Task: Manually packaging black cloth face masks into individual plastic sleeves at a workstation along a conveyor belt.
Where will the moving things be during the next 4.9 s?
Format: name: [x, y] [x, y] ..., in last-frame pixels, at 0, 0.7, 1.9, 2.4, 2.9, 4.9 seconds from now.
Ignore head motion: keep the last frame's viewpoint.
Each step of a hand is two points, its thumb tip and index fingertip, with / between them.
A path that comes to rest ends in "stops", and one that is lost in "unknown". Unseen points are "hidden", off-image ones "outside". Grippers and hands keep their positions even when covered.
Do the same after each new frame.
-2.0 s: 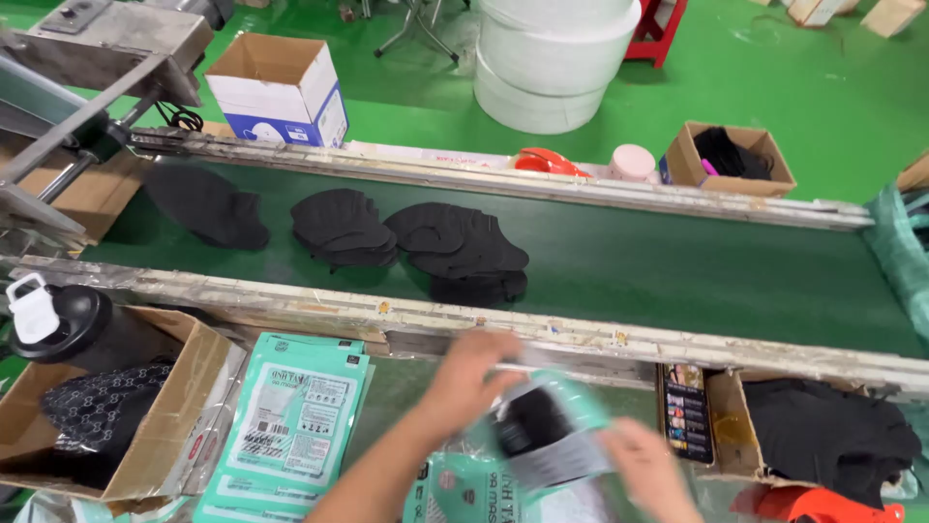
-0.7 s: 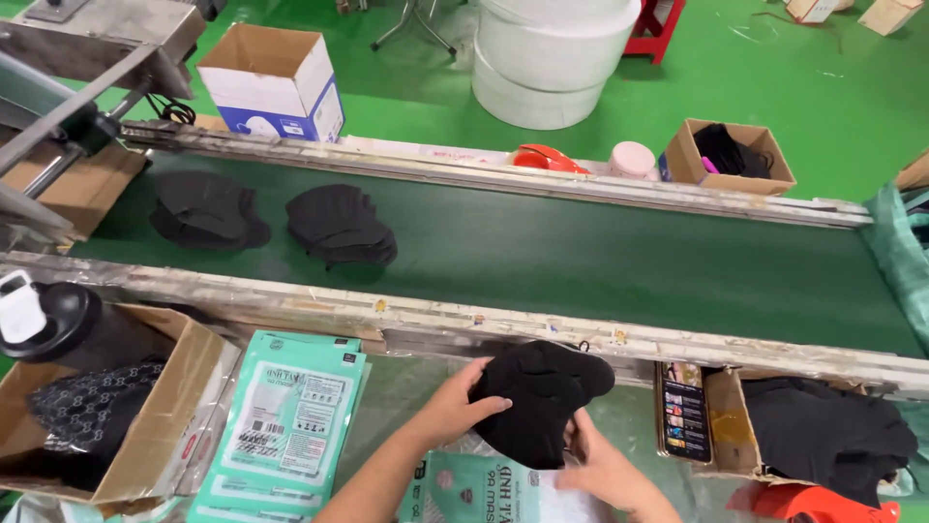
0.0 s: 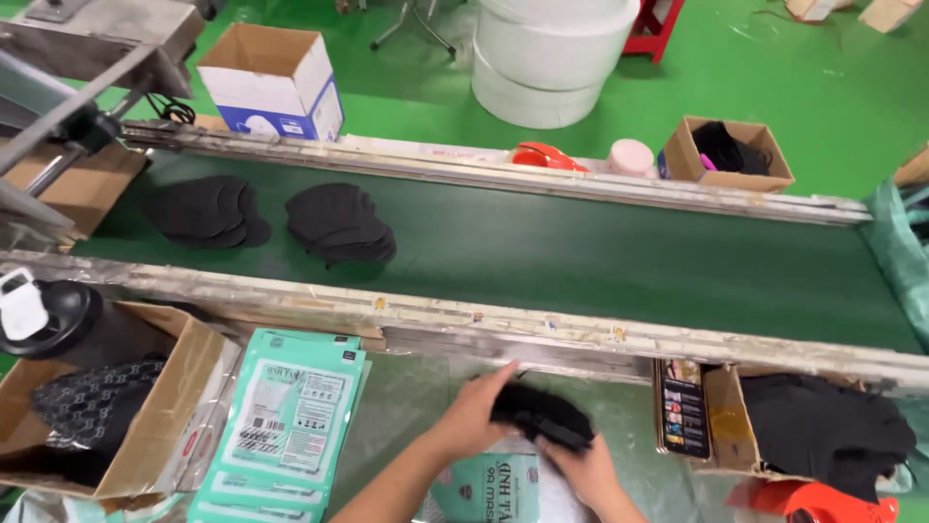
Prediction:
stack of black masks: [541, 414] [553, 420] [557, 435] [541, 424] [509, 440] outside
teal plastic sleeve: [295, 407] [284, 401] [434, 378] [463, 446] [471, 464] outside
left hand: [515, 438]/[514, 363] [340, 366]/[339, 353] [454, 424]/[465, 406] [489, 445]/[490, 407] [501, 394]/[490, 396] unknown
right hand: [541, 431]/[552, 395] [545, 437]/[546, 422] [556, 445]/[553, 408] [515, 449]/[512, 426] [509, 478]/[498, 450] outside

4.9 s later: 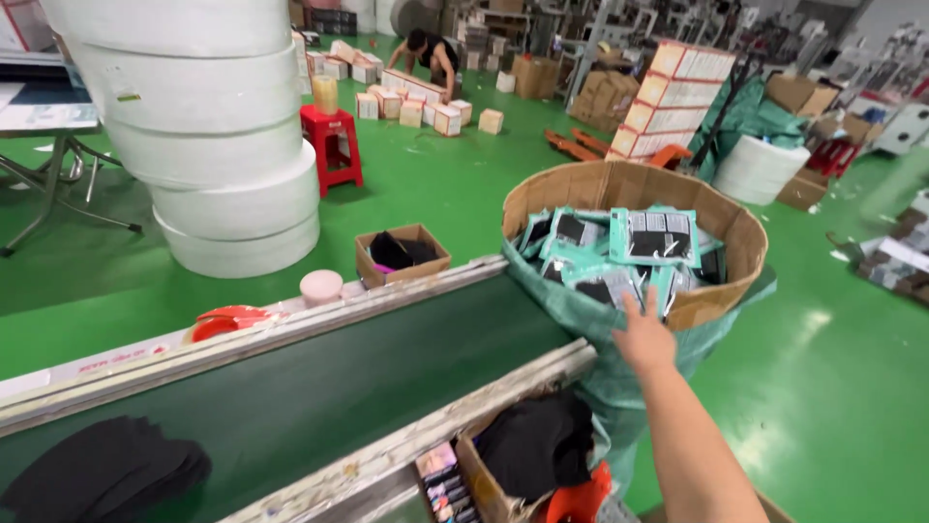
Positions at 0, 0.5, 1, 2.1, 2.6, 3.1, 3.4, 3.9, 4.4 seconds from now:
stack of black masks: [105, 469] [105, 469] [105, 469] outside outside outside outside outside hidden
green sack with cardboard liner: [634, 269] [683, 292] [621, 263] hidden hidden hidden hidden [450, 289] [450, 289]
right hand: [614, 334]/[630, 294] [745, 458]/[747, 439] [644, 378]/[632, 370] [390, 517]/[379, 498] unknown

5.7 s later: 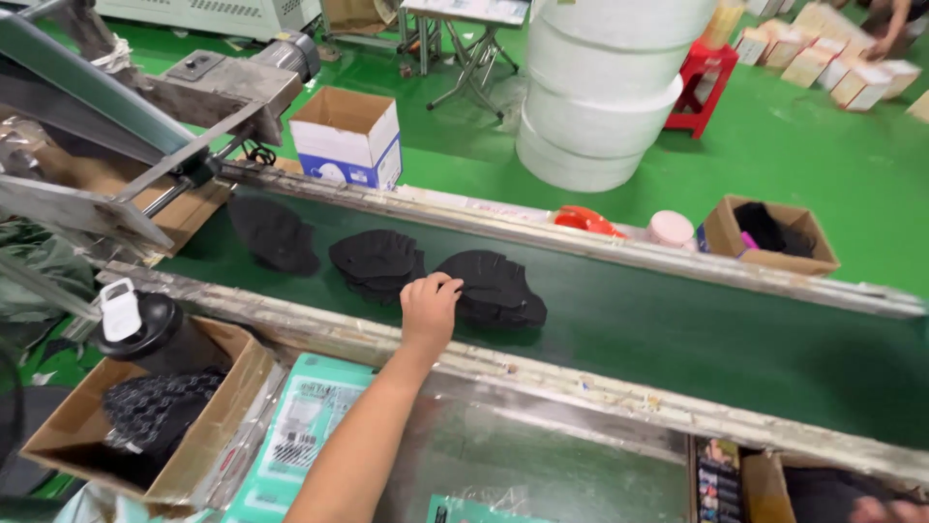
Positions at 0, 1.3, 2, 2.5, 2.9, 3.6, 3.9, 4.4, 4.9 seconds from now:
single black mask: [479, 276] [541, 445] [544, 471] [548, 489] [543, 489] [542, 493] [562, 501] [577, 505] [635, 482]
single black mask: hidden [493, 287] [493, 287] [493, 287] [493, 287] [493, 287] [493, 287] [494, 285] [517, 295]
left hand: [462, 299]/[462, 293] [528, 429]/[507, 391] [512, 410]/[516, 395] [516, 414]/[520, 397] [519, 430]/[508, 388] [510, 416]/[510, 388] [501, 330]/[502, 318] [521, 310]/[512, 294] [525, 298]/[524, 292]
right hand: [669, 497]/[667, 491] [583, 470]/[590, 443] [583, 501]/[585, 451] [585, 494]/[576, 464] [580, 496]/[572, 468] [578, 500]/[571, 484] [596, 502]/[604, 459] [603, 511]/[594, 487] [634, 512]/[631, 480]

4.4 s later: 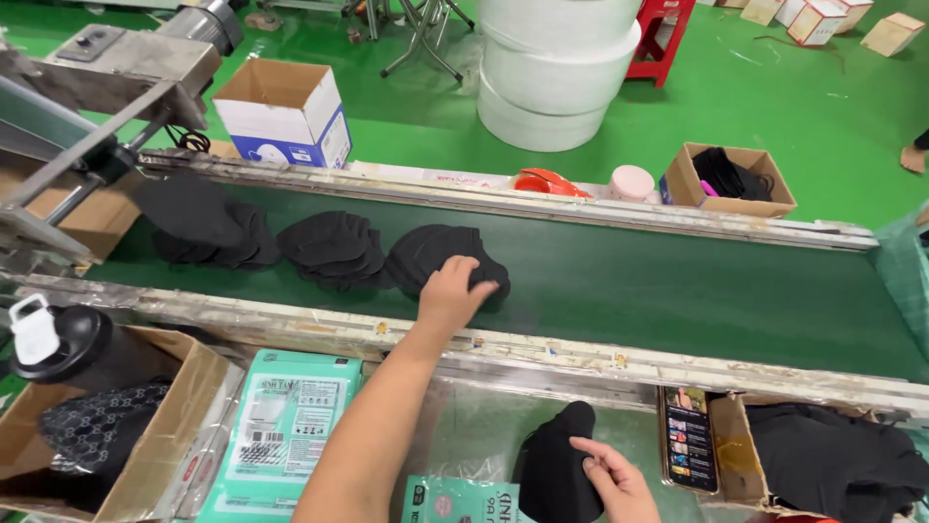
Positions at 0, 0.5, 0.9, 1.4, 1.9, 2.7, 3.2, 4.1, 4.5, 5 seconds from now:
single black mask: [559, 465] [612, 439] [571, 439] [595, 428] [582, 440] [586, 442] [632, 432] [625, 465] hidden hidden
single black mask: [456, 259] [473, 269] [551, 417] [561, 444] [549, 450] [552, 461] [526, 412] hidden hidden hidden
stack of black masks: [440, 266] [440, 266] [440, 266] [440, 266] [440, 266] [440, 266] [440, 266] [566, 285] [630, 453] [534, 456]
left hand: [488, 281]/[477, 266] [485, 270]/[484, 264] [527, 390]/[526, 386] [505, 420]/[508, 379] [544, 439]/[532, 381] [495, 390]/[505, 371] [508, 427]/[496, 373] [567, 324]/[570, 279] [584, 458]/[600, 439] [509, 485]/[503, 408]
right hand: [584, 468]/[574, 446] [613, 467]/[608, 437] [571, 440]/[573, 433] [593, 453]/[589, 448] [575, 462]/[570, 458] [588, 465]/[579, 454] [624, 457]/[625, 439] [636, 485]/[645, 461] [630, 457]/[688, 399] [541, 496]/[565, 431]

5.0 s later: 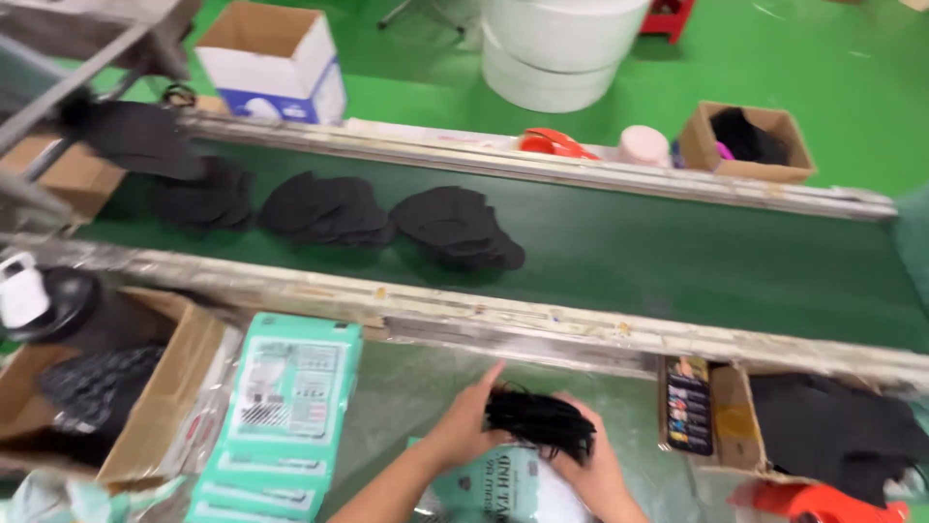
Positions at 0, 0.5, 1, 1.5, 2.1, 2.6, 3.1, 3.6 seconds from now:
stack of black masks: [540, 421] [532, 431] [549, 412] [572, 432] [563, 436] hidden hidden hidden
teal plastic sleeve: [290, 385] [282, 394] [343, 375] [454, 382] [499, 443] [526, 452] [552, 461] [553, 453]
left hand: [512, 449]/[509, 375] [316, 333]/[315, 324] [381, 368]/[380, 351] [464, 410]/[475, 395] [507, 431]/[491, 378] [535, 436]/[527, 429] [540, 462]/[531, 449] [538, 453]/[527, 444]
right hand: [542, 460]/[569, 399] [545, 480]/[531, 449] [563, 455]/[566, 438] [525, 447]/[550, 401] [535, 450]/[539, 414] [534, 447]/[518, 447] [547, 455]/[547, 445] [557, 455]/[555, 444]

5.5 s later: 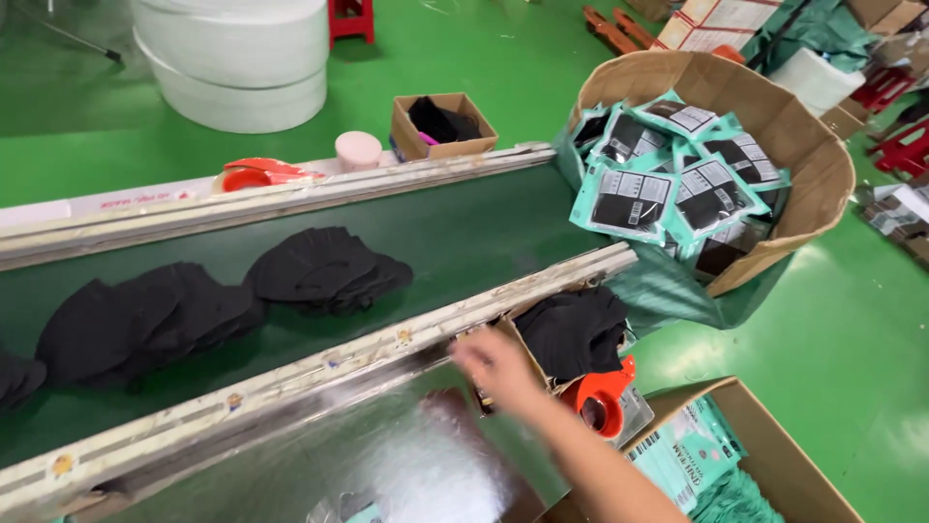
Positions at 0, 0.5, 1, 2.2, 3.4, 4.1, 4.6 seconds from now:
stack of black masks: [630, 212] [630, 188] [593, 221] hidden hidden hidden hidden
teal plastic sleeve: [627, 202] [631, 178] [585, 225] hidden hidden hidden hidden
stack of black masks: [328, 270] [328, 270] [328, 270] [332, 420] hidden hidden [333, 515]
teal plastic sleeve: hidden hidden hidden hidden outside outside [338, 495]
right hand: [462, 354]/[460, 347] [649, 215]/[642, 218] [619, 204]/[610, 203] [339, 419]/[357, 354] unknown

